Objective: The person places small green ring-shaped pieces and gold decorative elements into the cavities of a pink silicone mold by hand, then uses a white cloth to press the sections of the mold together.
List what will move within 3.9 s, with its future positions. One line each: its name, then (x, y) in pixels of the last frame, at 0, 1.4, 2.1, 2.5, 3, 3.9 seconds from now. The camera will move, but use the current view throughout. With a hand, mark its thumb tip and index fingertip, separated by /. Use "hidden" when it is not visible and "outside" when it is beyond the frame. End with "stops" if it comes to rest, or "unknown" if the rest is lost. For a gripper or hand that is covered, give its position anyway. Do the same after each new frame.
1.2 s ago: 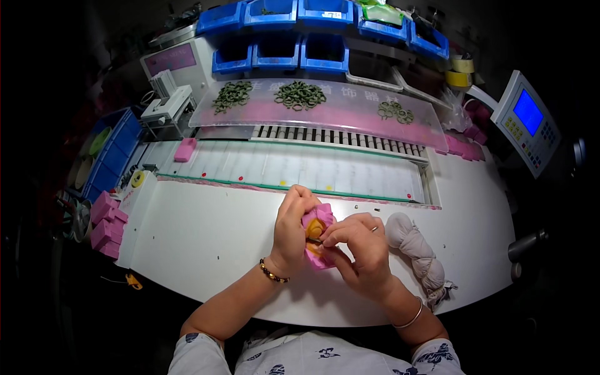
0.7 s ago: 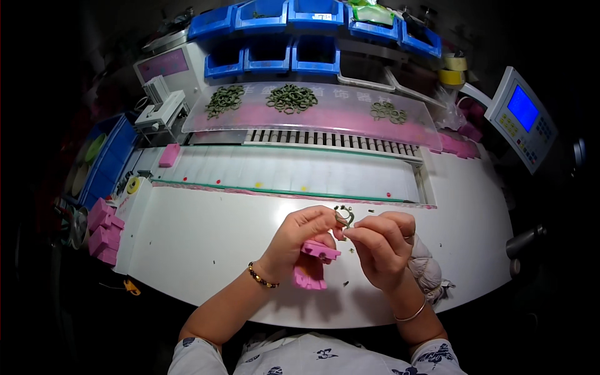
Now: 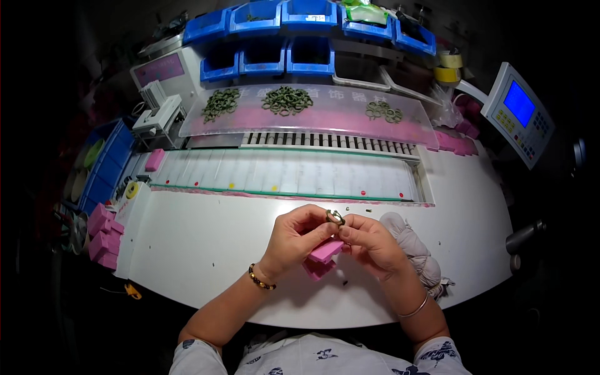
pink silicone mold with yellow cavity: (322, 258) (356, 231) (314, 235) (331, 248) (317, 244) (343, 263)
white tied cloth pouch: (415, 251) (415, 251) (397, 243) (416, 210) (390, 216) (432, 256)
left hand: (332, 226)/(333, 222) (338, 197)/(365, 208) (286, 184)/(332, 204) (312, 200)/(349, 214) (304, 199)/(333, 204) (317, 216)/(353, 239)
right hand: (342, 235)/(339, 230) (366, 248)/(361, 236) (392, 250)/(390, 222) (427, 222)/(426, 186) (409, 233)/(403, 200) (351, 271)/(358, 230)

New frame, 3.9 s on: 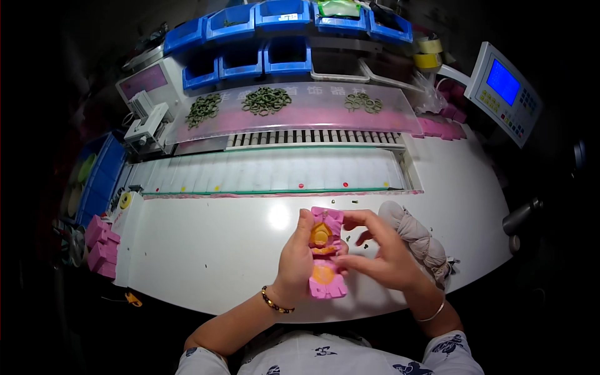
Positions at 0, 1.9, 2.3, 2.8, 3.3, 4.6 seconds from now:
pink silicone mold with yellow cavity: (326, 253) (335, 240) (343, 233) (242, 171) (226, 143) (226, 143)
row of pink mold blocks: (442, 129) (442, 129) (442, 129) (442, 129) (442, 129) (456, 160)
left hand: (301, 210)/(339, 230) (321, 244)/(327, 229) (328, 249)/(314, 228) (248, 182)/(237, 170) (289, 168)/(278, 151) (442, 170)/(438, 158)
right hand: (339, 262)/(342, 220) (342, 250)/(341, 226) (346, 246)/(348, 225) (365, 230)/(364, 197) (455, 187)/(461, 183) (471, 151)/(471, 147)

